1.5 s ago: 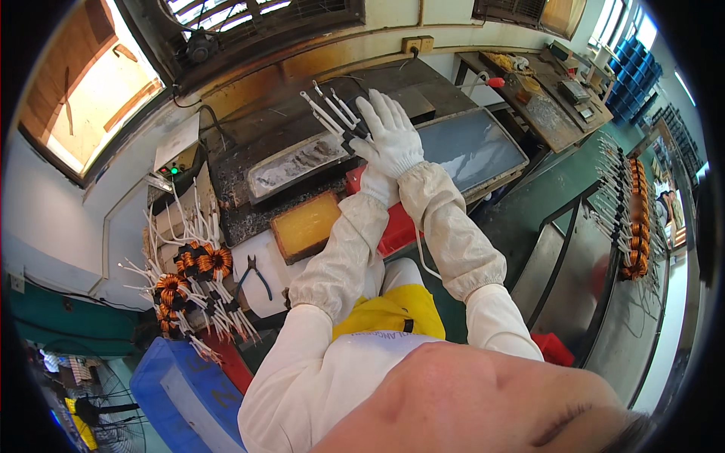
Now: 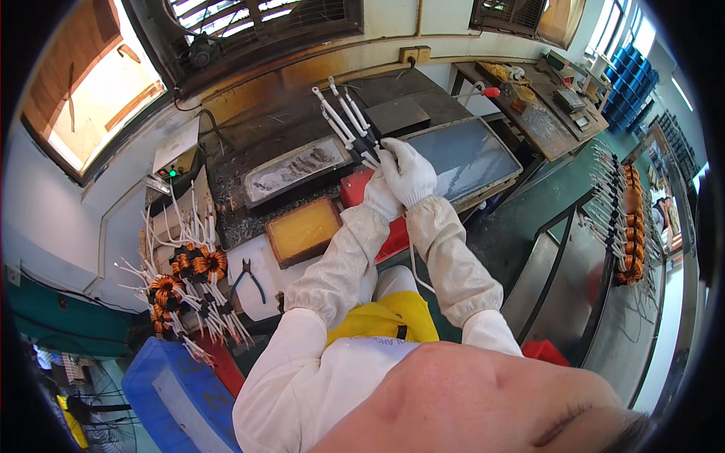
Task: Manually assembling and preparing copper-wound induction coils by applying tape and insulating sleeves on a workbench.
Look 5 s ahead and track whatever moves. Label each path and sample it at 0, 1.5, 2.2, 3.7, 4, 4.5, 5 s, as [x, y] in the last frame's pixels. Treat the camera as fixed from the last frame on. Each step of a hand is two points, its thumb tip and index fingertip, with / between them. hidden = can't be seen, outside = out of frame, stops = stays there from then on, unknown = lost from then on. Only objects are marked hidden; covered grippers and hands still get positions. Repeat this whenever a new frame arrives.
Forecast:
copper-wound ring coil with white leads: [378, 161] [393, 170] [383, 172] [397, 191] [397, 189] [491, 221] [494, 242]
left hand: [412, 183]/[406, 160] [423, 189]/[424, 171] [416, 190]/[415, 171] [370, 199]/[363, 178] [381, 204]/[381, 179] [469, 235]/[479, 225] [480, 254]/[489, 254]
right hand: [383, 155]/[385, 141] [407, 166]/[405, 161] [401, 170]/[399, 164] [396, 210]/[425, 185] [402, 206]/[426, 180] [494, 236]/[506, 208] [497, 250]/[508, 222]

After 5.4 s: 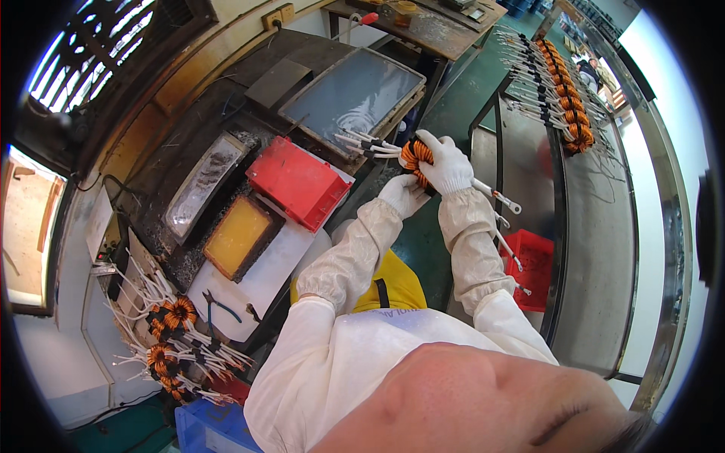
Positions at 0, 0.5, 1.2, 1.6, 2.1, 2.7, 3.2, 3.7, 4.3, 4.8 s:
copper-wound ring coil with white leads: [418, 157] [500, 121] [595, 204] [589, 207] [594, 204] [583, 153] stops
left hand: [414, 175]/[424, 171] [420, 176]/[439, 167] [328, 224]/[344, 213] [372, 222]/[385, 214] [372, 227]/[383, 220] [363, 227]/[369, 221] [387, 244]/[390, 239] [358, 250]/[362, 241] [335, 271]/[339, 259] [278, 318]/[279, 305]
right hand: [425, 163]/[421, 133] [485, 125]/[480, 92] [595, 212]/[605, 194] [588, 213]/[597, 195] [572, 213]/[602, 196] [565, 164]/[589, 145] [557, 155]/[588, 154] [552, 163]/[563, 173] [557, 189]/[569, 188] [513, 223]/[523, 219]

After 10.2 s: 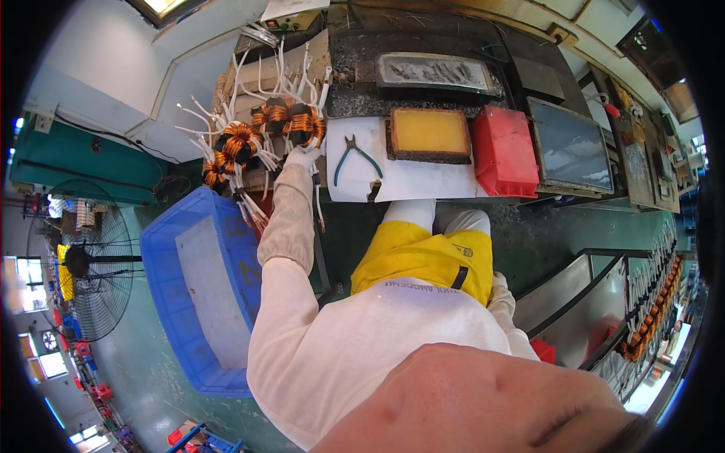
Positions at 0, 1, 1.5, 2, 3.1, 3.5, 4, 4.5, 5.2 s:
copper-wound ring coil with white leads: [302, 125] [352, 165] [482, 177] [515, 153] [510, 154] [511, 148] [522, 151] [516, 148] [516, 146]
left hand: [318, 150]/[307, 152] [345, 203]/[341, 191] [438, 181]/[443, 165] [478, 145]/[484, 136] [475, 145]/[483, 134] [477, 140]/[483, 129] [487, 147]/[494, 135] [469, 151]/[475, 138] [460, 147]/[465, 130]
right hand: [486, 270]/[488, 271] [452, 162]/[441, 144] [541, 167]/[531, 157] [572, 164]/[566, 149] [552, 173]/[558, 153] [555, 166]/[552, 155] [548, 155]/[547, 142] [522, 121]/[522, 125] [524, 119]/[524, 123]

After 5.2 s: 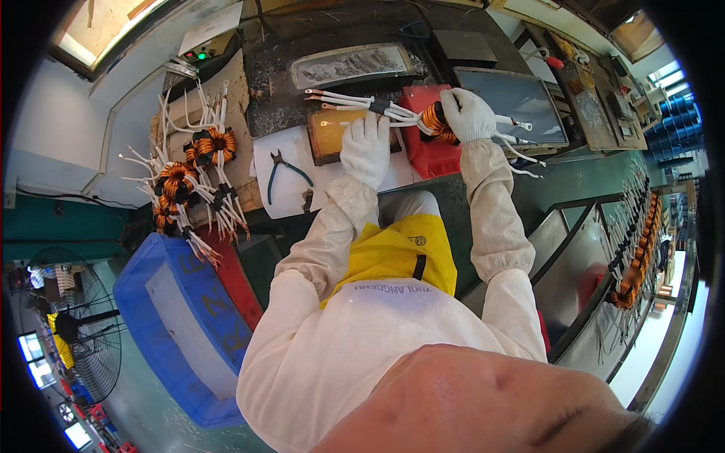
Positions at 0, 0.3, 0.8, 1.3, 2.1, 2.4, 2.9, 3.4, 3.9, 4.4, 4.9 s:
left hand: [383, 137]/[383, 118] [380, 132]/[382, 122] [379, 131]/[382, 122] [403, 123]/[403, 116] [414, 119]/[406, 117] [416, 120]/[406, 115] [423, 123]/[415, 122] stops

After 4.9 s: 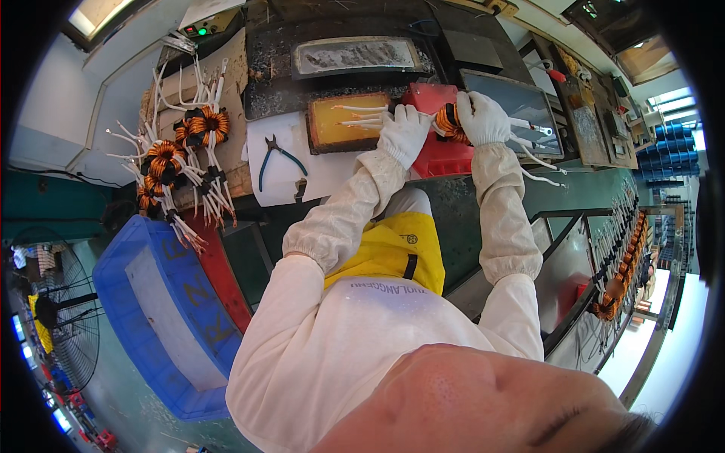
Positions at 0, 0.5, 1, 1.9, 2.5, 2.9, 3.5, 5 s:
copper-wound ring coil with white leads: [451, 121] [451, 121] [449, 121] [456, 124] [458, 125] [458, 126] [458, 119] [446, 103]
left hand: [430, 124]/[417, 119] [421, 124]/[416, 119] [423, 123]/[415, 120] [425, 122]/[421, 116] [426, 125]/[431, 113] [414, 124]/[420, 110] [426, 112]/[426, 106] [423, 90]/[425, 81]
right hand: [460, 93]/[466, 101] [459, 92]/[465, 102] [457, 92]/[464, 101] [471, 97]/[472, 105] [473, 99]/[475, 108] [474, 99]/[475, 107] [458, 124]/[468, 100] [451, 109]/[461, 80]

